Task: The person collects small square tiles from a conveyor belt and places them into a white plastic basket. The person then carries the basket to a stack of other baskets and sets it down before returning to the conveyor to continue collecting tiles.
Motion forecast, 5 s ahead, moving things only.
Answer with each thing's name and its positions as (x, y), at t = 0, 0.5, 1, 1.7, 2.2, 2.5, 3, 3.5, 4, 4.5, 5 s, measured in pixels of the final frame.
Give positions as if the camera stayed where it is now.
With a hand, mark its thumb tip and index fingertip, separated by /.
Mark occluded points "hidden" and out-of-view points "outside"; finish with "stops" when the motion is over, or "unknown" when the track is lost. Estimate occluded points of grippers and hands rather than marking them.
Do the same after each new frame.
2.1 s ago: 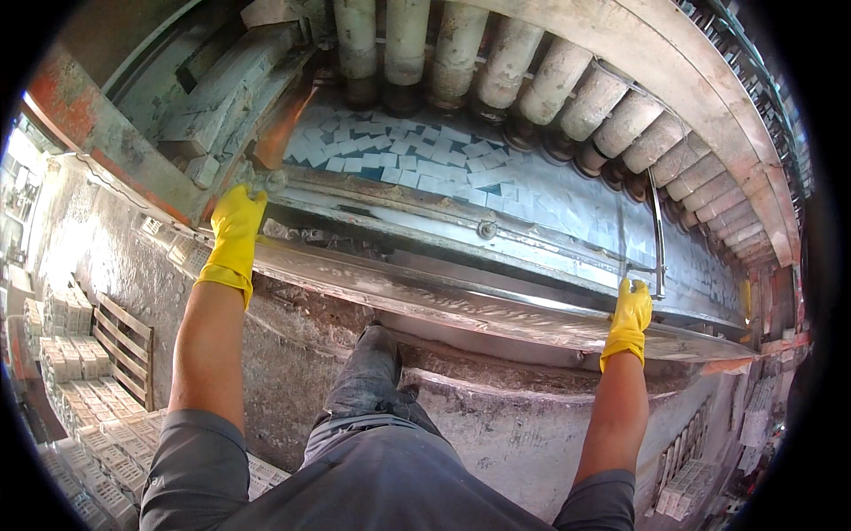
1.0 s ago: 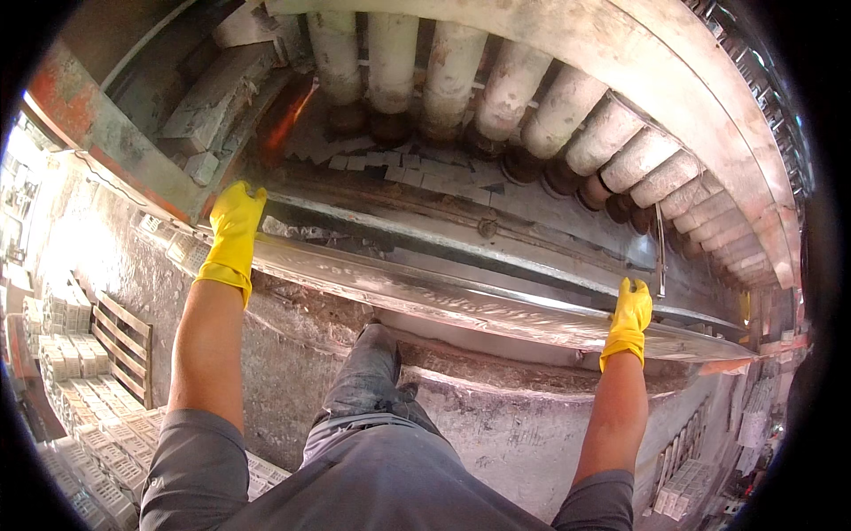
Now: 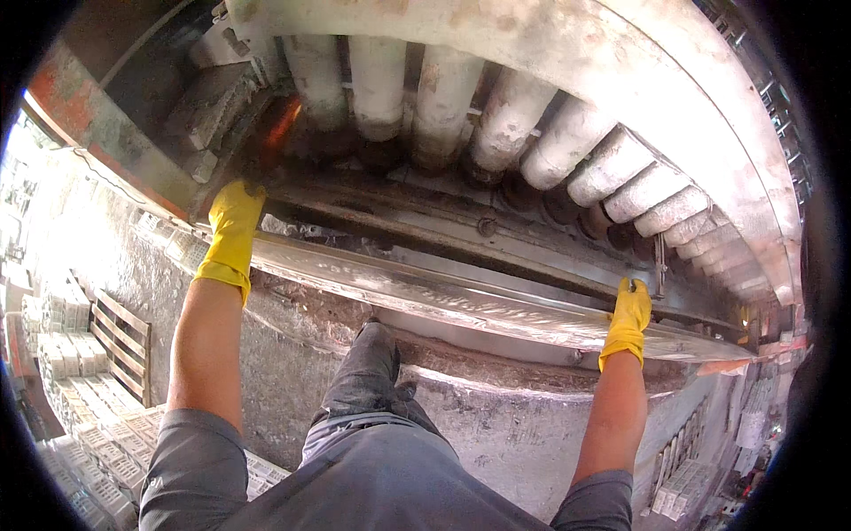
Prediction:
left hand: (262, 188)/(245, 188) (259, 185)/(245, 187) (287, 211)/(273, 199) (313, 173)/(315, 166) (346, 201)/(345, 198) (313, 193)/(320, 174) (325, 195)/(328, 177) (320, 202)/(331, 178) (336, 211)/(332, 180) (332, 217)/(328, 194) (316, 194)/(307, 174)
right hand: (626, 278)/(635, 280) (627, 273)/(633, 278) (584, 266)/(595, 265) (502, 282)/(505, 276) (499, 308)/(505, 295) (494, 326)/(500, 314) (493, 336)/(499, 323) (493, 338)/(497, 327) (493, 334)/(499, 324) (494, 332)/(499, 322) (497, 311)/(504, 300)

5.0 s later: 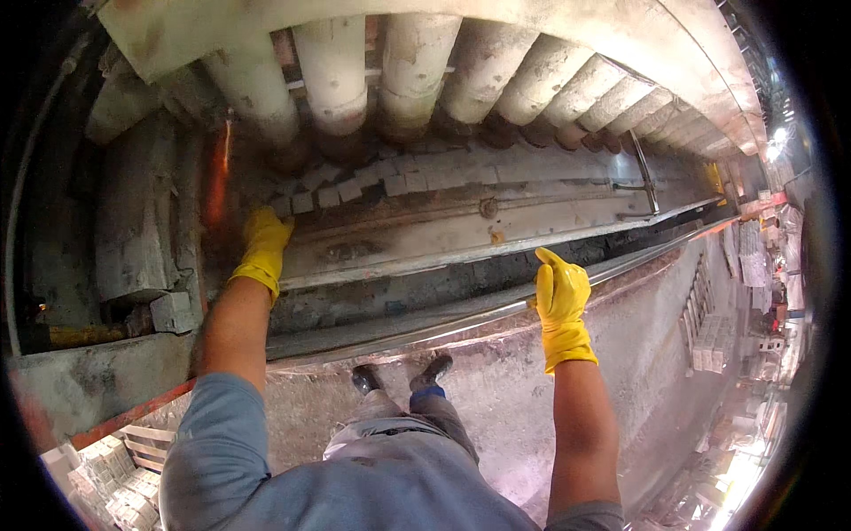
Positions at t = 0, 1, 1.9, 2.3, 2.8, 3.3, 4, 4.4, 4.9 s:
left hand: (285, 221)/(266, 204) (402, 298)/(387, 263) (414, 310)/(403, 265) (252, 273)/(230, 274) (237, 275)/(210, 276) (240, 277)/(218, 279) stops
right hand: (541, 266)/(542, 252) (526, 200)/(527, 193) (524, 245)/(525, 238) (580, 220)/(582, 224) (577, 219)/(590, 213) (576, 223)/(587, 221) (583, 227)/(590, 228) (584, 226)/(590, 219) (583, 222)/(592, 215)

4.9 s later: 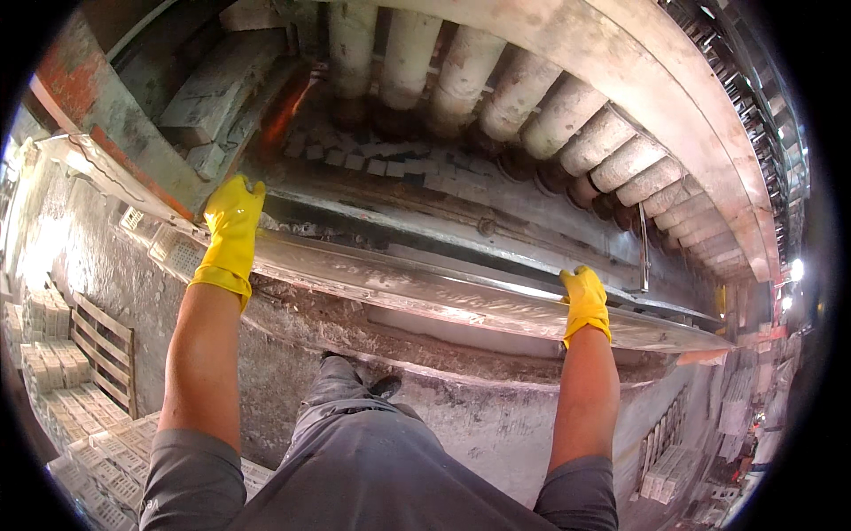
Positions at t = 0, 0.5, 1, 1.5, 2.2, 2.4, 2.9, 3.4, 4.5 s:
left hand: (260, 184)/(242, 181) (259, 180)/(242, 178) (262, 170)/(245, 172) (265, 160)/(249, 162) (261, 170)/(246, 171) (259, 173)/(243, 175) (260, 179)/(243, 179) (259, 186)/(241, 182) (261, 187)/(243, 188)
right hand: (566, 272)/(578, 272) (564, 269)/(577, 270) (562, 259)/(577, 260) (564, 251)/(578, 252) (567, 260)/(580, 260) (566, 261)/(578, 263) (567, 264)/(579, 265) (570, 272)/(581, 272) (572, 276)/(582, 277)

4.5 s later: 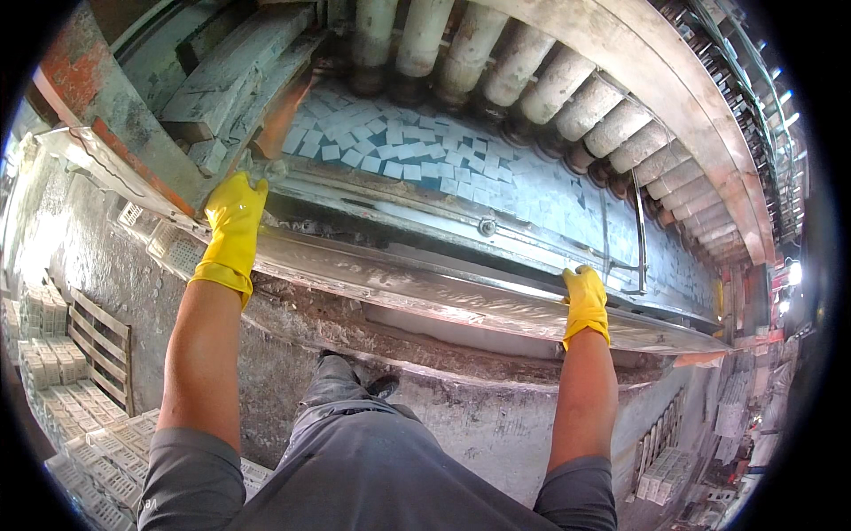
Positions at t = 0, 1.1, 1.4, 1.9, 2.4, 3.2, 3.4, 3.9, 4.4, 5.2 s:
left hand: (263, 179)/(245, 181) (261, 177)/(245, 173) (262, 176)/(245, 171) (264, 169)/(247, 168) (263, 163)/(248, 165) (264, 160)/(248, 163) (265, 165)/(250, 169) (270, 190)/(254, 182) (268, 198)/(258, 186) (462, 318)/(476, 283)
right hand: (569, 270)/(579, 272) (568, 263)/(579, 265) (568, 262)/(579, 264) (566, 257)/(576, 260) (567, 254)/(580, 254) (570, 245)/(581, 248) (573, 244)/(581, 248) (570, 253)/(579, 257) (566, 261)/(575, 266) (562, 262)/(568, 267)

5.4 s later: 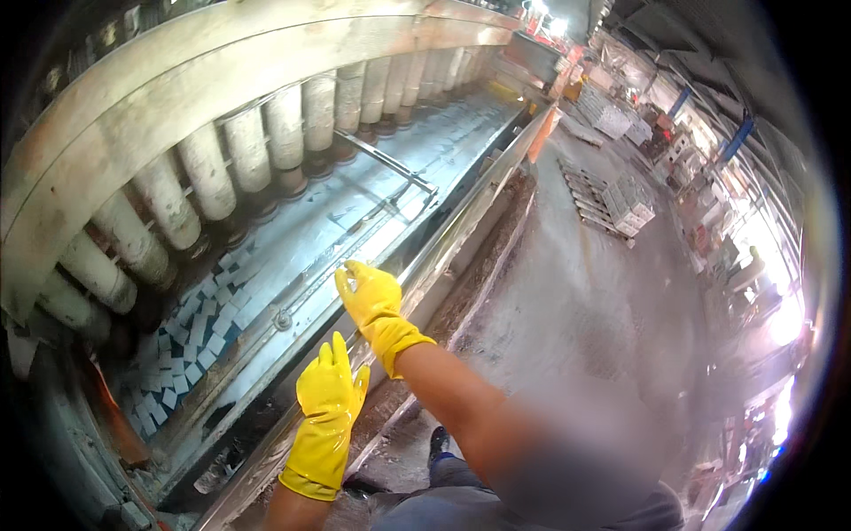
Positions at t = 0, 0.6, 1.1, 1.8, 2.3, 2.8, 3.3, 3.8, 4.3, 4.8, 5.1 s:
left hand: (364, 370)/(335, 336) (332, 354)/(292, 331) (352, 324)/(327, 310) (486, 199)/(487, 171) (504, 167)/(504, 142) (513, 147)/(511, 126) (536, 127)/(537, 110) (543, 116)/(543, 101) (538, 114)/(541, 100) (538, 118)/(542, 105) (542, 146)/(535, 143)
right hand: (340, 271)/(350, 264) (391, 353)/(383, 326) (644, 399)/(647, 407) (586, 284)/(584, 281) (582, 348)/(580, 350) (616, 248)/(614, 248) (602, 253)/(602, 258) (606, 235)/(607, 240) (604, 176)/(603, 179) (591, 178)/(591, 181) (579, 157)/(580, 161)

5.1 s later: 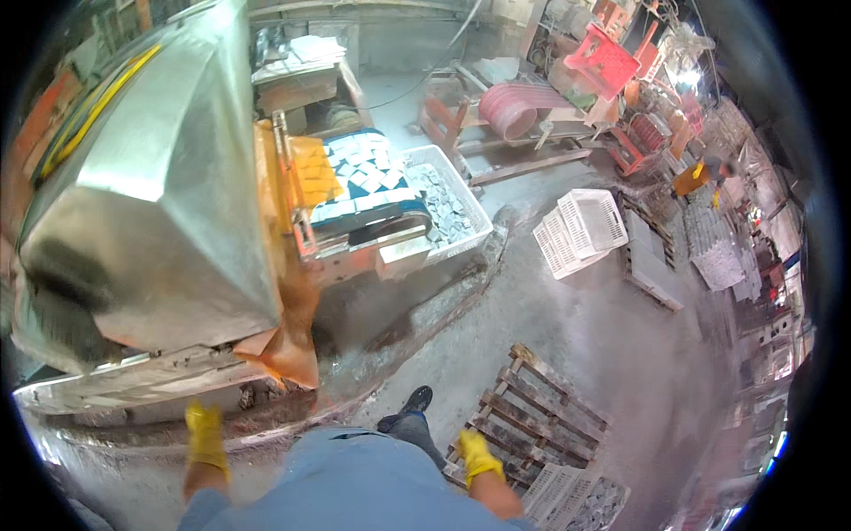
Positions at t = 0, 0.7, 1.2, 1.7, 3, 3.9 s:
bunch of small square white tiles: (362, 175) (362, 175) (362, 175) (367, 179) (363, 148) (422, 162)
left hand: (215, 396)/(195, 383) (278, 179)/(269, 187) (291, 189)/(263, 184) (292, 199)/(268, 193) (293, 195)/(269, 188) (285, 199)/(262, 195)
right hand: (456, 435)/(456, 439) (493, 410)/(494, 415) (503, 288)/(505, 294) (352, 221)/(340, 199) (341, 159)/(332, 142) (435, 177)/(428, 163)

